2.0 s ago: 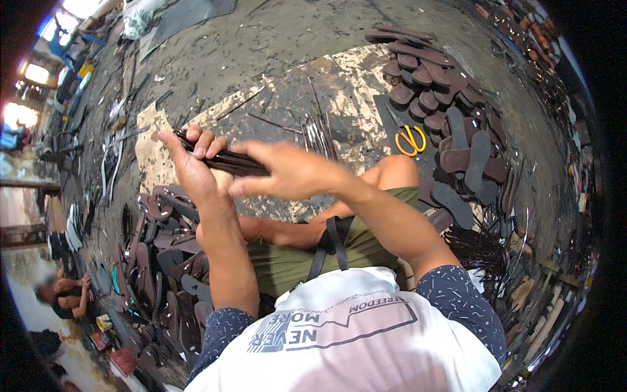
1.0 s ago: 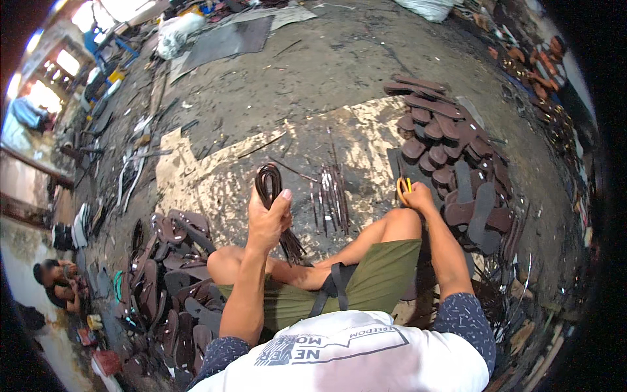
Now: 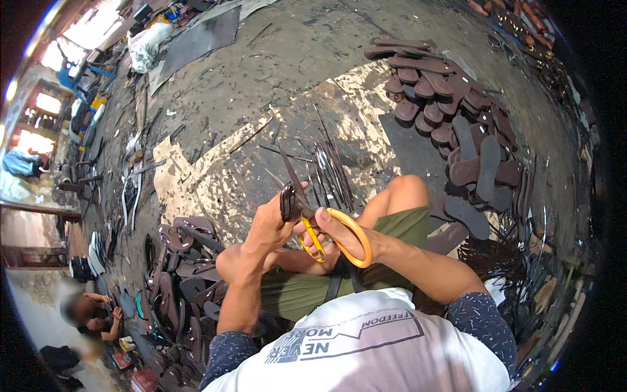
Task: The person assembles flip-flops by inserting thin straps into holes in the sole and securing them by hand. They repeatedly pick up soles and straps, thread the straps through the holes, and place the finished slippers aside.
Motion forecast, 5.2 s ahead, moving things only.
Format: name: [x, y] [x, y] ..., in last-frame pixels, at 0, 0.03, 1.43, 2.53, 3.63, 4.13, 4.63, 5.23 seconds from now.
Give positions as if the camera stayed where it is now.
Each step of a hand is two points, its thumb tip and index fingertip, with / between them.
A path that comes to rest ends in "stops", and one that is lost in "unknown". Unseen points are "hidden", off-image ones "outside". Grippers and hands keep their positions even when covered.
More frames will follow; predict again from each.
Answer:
bundle of thin dark straps: [289, 204] [290, 205] [332, 164] [301, 188] stops
yellow-handled scissors: [315, 221] [316, 222] [391, 146] hidden hidden hidden hidden hidden
brown flip-flop sole: hidden hidden hidden [350, 127] [269, 300] [269, 300] [269, 300] [265, 278]
thin dark strap pair: hidden hidden hidden hidden [308, 215] [285, 234] [300, 234] hidden
left hand: [297, 211]/[303, 189] [297, 212]/[303, 191] [332, 177]/[308, 160] [301, 180]/[284, 170] [284, 207]/[279, 192] [269, 237]/[266, 223] [261, 245]/[248, 229] [249, 275]/[240, 264]
right hand: [321, 208]/[300, 231] [319, 208]/[299, 233] [402, 113]/[408, 85] [352, 159]/[356, 136] [300, 206]/[296, 195] [291, 231]/[278, 225] [295, 245]/[292, 237] [306, 316]/[298, 308]

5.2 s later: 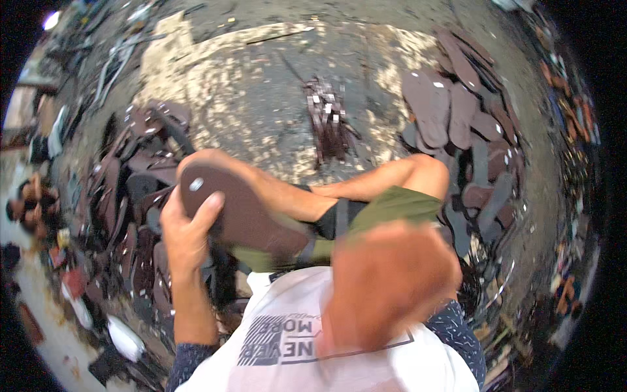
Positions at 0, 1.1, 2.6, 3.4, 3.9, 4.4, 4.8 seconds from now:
brown flip-flop sole: [245, 211] [273, 146] [304, 148] [267, 155] [268, 149] [266, 149] [271, 142]
thin dark strap pair: hidden [298, 144] [300, 187] [307, 197] [294, 196] [299, 191] [299, 185]
left hand: [219, 198]/[210, 178] [279, 166]/[269, 126] [204, 144]/[214, 117] [253, 137]/[249, 120] [278, 148]/[277, 138] [280, 157]/[276, 144] [284, 150]/[282, 139]
right hand: [333, 307]/[325, 293] [298, 149]/[304, 142] [316, 140]/[305, 139] [331, 116]/[337, 109] [296, 139]/[305, 130] [289, 139]/[300, 131] [298, 140]/[303, 132]

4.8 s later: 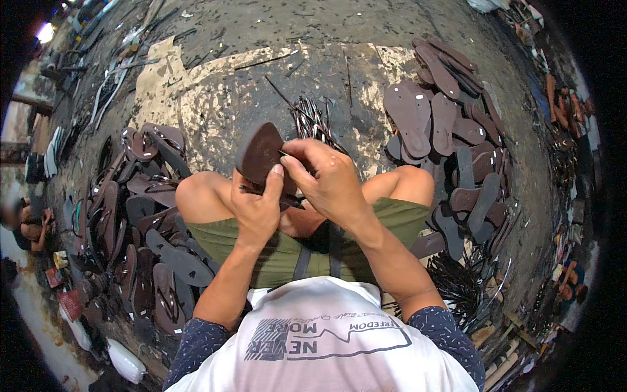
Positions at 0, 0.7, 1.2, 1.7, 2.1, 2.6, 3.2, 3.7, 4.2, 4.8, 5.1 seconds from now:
brown flip-flop sole: [265, 163] [290, 168] [289, 159] [291, 155] [291, 150] [243, 189] [170, 299] stops
brown flip-flop sole: [406, 118] [406, 118] [406, 118] [406, 118] [406, 118] [406, 118] [232, 191] [241, 240] stops
thin dark strap pair: [292, 201] [301, 184] [309, 181] [311, 176] [310, 173] [249, 208] [205, 259] [171, 300] stops
thin dark strap pair: hidden hidden hidden hidden hidden hidden hidden [251, 178] [248, 182] [277, 168] [276, 173]
left hand: [277, 170]/[274, 160] [291, 183]/[290, 159] [292, 185]/[288, 159] [291, 184]/[288, 161] [296, 175]/[292, 154] [225, 204]/[211, 173] [197, 183]/[169, 159] [214, 162]/[208, 143] [220, 167]/[216, 154] [253, 169]/[252, 148] [258, 177]/[259, 156]
right hand: [289, 160]/[294, 152] [299, 175]/[305, 170] [296, 178]/[302, 170] [299, 174]/[303, 166] [301, 170]/[304, 163] [331, 136]/[332, 130] [293, 169]/[288, 146] [266, 185]/[266, 179] [310, 115]/[313, 114] [279, 175]/[275, 157] [275, 185]/[273, 169]

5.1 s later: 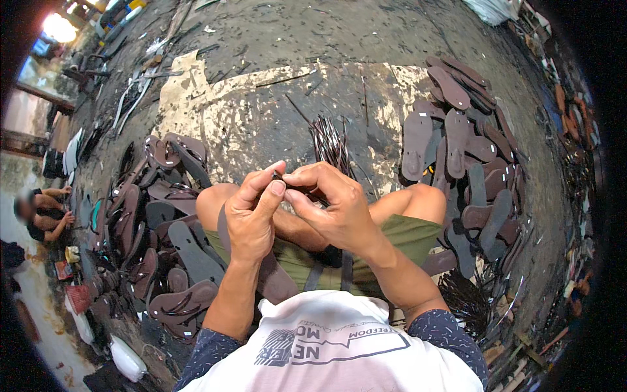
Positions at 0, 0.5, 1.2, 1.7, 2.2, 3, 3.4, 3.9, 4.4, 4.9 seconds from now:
brown flip-flop sole: [268, 272] [261, 260] [286, 201] [299, 191] [306, 189] [314, 176] [320, 179] [294, 188] [267, 184] [277, 186]
thin dark strap pair: [296, 186] [405, 237] [308, 200] [317, 195] [322, 191] [364, 176] [312, 210] [305, 239] [309, 214] [305, 226]
left hand: [278, 189]/[280, 170] [242, 241]/[224, 210] [288, 202]/[283, 184] [296, 207]/[289, 175] [300, 208]/[296, 176] [313, 209]/[318, 190] [235, 185]/[247, 166] [271, 154]/[288, 144] [252, 167]/[247, 148] [286, 187]/[286, 177]
right hand: [294, 197]/[293, 182] [409, 361]/[403, 358] [306, 209]/[314, 199] [307, 194]/[318, 189] [316, 196]/[321, 185] [327, 183]/[321, 185] [332, 180]/[322, 185] [323, 200]/[318, 191] [342, 161]/[351, 156] [305, 179]/[307, 172]

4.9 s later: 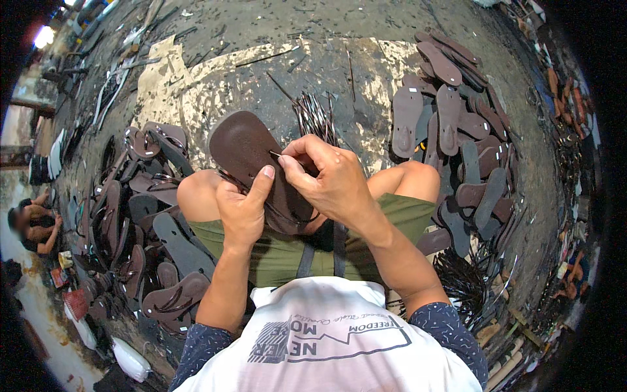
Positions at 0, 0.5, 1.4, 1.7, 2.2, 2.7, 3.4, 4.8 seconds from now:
brown flip-flop sole: [259, 169] [260, 166] [275, 159] [274, 159] [277, 157] [292, 162] [290, 151] [159, 274]
brown flip-flop sole: [406, 122] [406, 122] [406, 122] [406, 122] [406, 122] [406, 122] [406, 122] [411, 106]
thin dark strap pair: [292, 211] [293, 205] [301, 204] [303, 202] [300, 200] [310, 178] [312, 174] [158, 277]
left hand: [269, 169]/[268, 158] [278, 173]/[277, 163] [290, 172]/[292, 167] [289, 171]/[289, 163] [295, 172]/[263, 141] [293, 182]/[292, 162] [292, 181]/[286, 156] [117, 240]/[107, 213]
right hand: [289, 160]/[291, 151] [283, 160]/[295, 152] [295, 158]/[300, 149] [300, 158]/[305, 149] [295, 165]/[300, 157] [298, 173]/[305, 164] [296, 171]/[306, 166] [386, 116]/[405, 102]

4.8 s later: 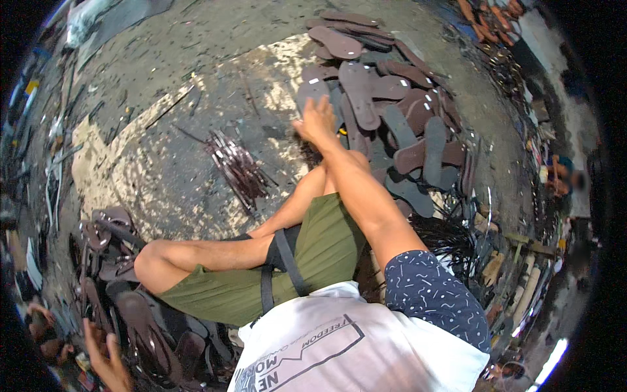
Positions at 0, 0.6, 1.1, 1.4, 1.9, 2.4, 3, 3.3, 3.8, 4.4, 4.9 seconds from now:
brown flip-flop sole: [313, 100] [188, 298] [211, 302] [211, 302] [211, 302] [201, 296] [183, 264] [180, 255] [197, 231] [212, 202] [222, 203]
thin dark strap pair: hidden hidden [181, 219] [179, 234] [178, 222] [181, 240] [187, 262] [192, 258] [213, 229] [242, 159] [250, 218]
left hand: [107, 333]/[90, 313] [159, 290]/[127, 270] [159, 219]/[154, 206] [157, 232]/[156, 222] [171, 232]/[163, 215] [169, 265]/[141, 247] [180, 265]/[172, 252] [186, 259]/[169, 244] [204, 250]/[178, 220] [193, 249]/[173, 233] [226, 270]/[224, 256]
right hand: [295, 120]/[308, 98] [240, 151]/[247, 145] [215, 146]/[222, 142] [218, 133]/[220, 124] [192, 229]/[177, 218] [226, 308]/[237, 308] [194, 265]/[195, 255] [196, 260]/[197, 252] [205, 231]/[205, 218] [227, 199]/[216, 201] [230, 207]/[221, 207]

